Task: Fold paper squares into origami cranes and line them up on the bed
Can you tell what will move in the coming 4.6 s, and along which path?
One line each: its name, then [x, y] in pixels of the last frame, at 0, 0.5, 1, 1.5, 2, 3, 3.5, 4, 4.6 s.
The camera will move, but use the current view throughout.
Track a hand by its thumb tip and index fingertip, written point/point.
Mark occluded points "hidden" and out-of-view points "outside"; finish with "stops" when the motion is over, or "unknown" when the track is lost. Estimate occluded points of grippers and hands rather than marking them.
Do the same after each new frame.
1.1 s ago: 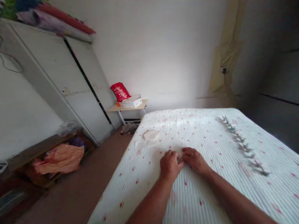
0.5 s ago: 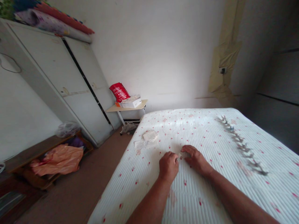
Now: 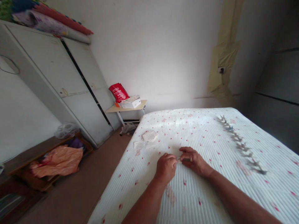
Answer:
right hand: [184, 161]/[181, 162] [182, 160]/[180, 161] [182, 159]/[181, 161] [181, 158]/[181, 161] [181, 158]/[181, 161] [185, 157]/[182, 159] [184, 158]/[181, 160] [184, 157]/[180, 159] [189, 155]/[184, 155]

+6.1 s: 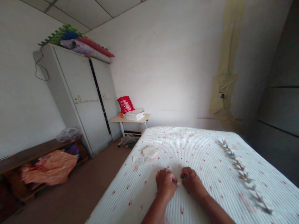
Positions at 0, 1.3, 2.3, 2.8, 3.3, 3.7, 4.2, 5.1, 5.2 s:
right hand: [187, 181]/[182, 179] [183, 181]/[179, 182] [179, 178]/[179, 183] [180, 183]/[180, 188] [182, 183]/[181, 190] [181, 180]/[181, 185] [182, 180]/[182, 185] [185, 180]/[182, 182] [183, 181]/[182, 182]

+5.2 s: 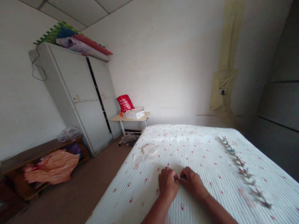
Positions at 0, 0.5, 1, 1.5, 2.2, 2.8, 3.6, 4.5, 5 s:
small folded white paper: [179, 179] [179, 179] [180, 179] [179, 179] [179, 179] [179, 180] [179, 177] [179, 174] [179, 173]

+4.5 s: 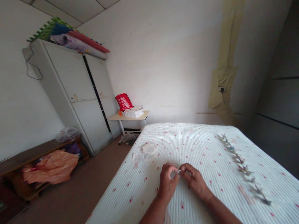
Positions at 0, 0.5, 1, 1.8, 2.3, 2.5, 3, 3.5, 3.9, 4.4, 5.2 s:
left hand: [175, 176]/[177, 173] [176, 173]/[176, 174] [176, 172]/[175, 173] [176, 172]/[175, 172] [178, 167]/[177, 169] [177, 170]/[176, 171] [176, 174]/[177, 170] [178, 174]/[179, 172] [177, 170]/[177, 169] unknown

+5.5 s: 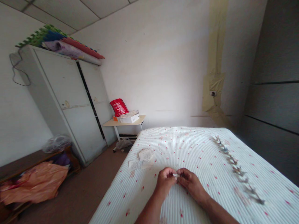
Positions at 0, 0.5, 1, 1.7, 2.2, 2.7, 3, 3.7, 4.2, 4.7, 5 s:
right hand: [177, 178]/[178, 177] [177, 177]/[178, 181] [178, 176]/[178, 180] [178, 176]/[178, 179] [179, 176]/[178, 180] [180, 175]/[180, 177] [180, 176]/[180, 179] [179, 173]/[177, 177] [181, 171]/[178, 176] [180, 173]/[179, 175] [180, 175]/[180, 176]

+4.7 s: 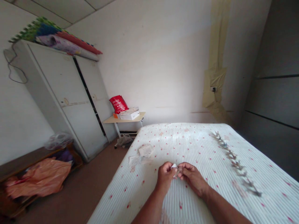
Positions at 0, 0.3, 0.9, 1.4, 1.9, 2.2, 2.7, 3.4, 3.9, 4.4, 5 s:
left hand: [178, 168]/[175, 172] [176, 168]/[175, 173] [176, 169]/[175, 173] [178, 171]/[178, 172] [177, 173]/[178, 171] [178, 175]/[178, 171] [177, 175]/[178, 172] [176, 178]/[177, 177] [176, 177]/[177, 177] [176, 180]/[177, 180] [175, 179]/[174, 178]
right hand: [180, 167]/[179, 170] [179, 169]/[179, 170] [179, 170]/[180, 171] [178, 167]/[180, 171] [178, 168]/[180, 173] [178, 168]/[180, 173] [178, 169]/[180, 172] [181, 172]/[178, 174] [184, 172]/[178, 173] [182, 175]/[180, 178] [180, 174]/[181, 174]

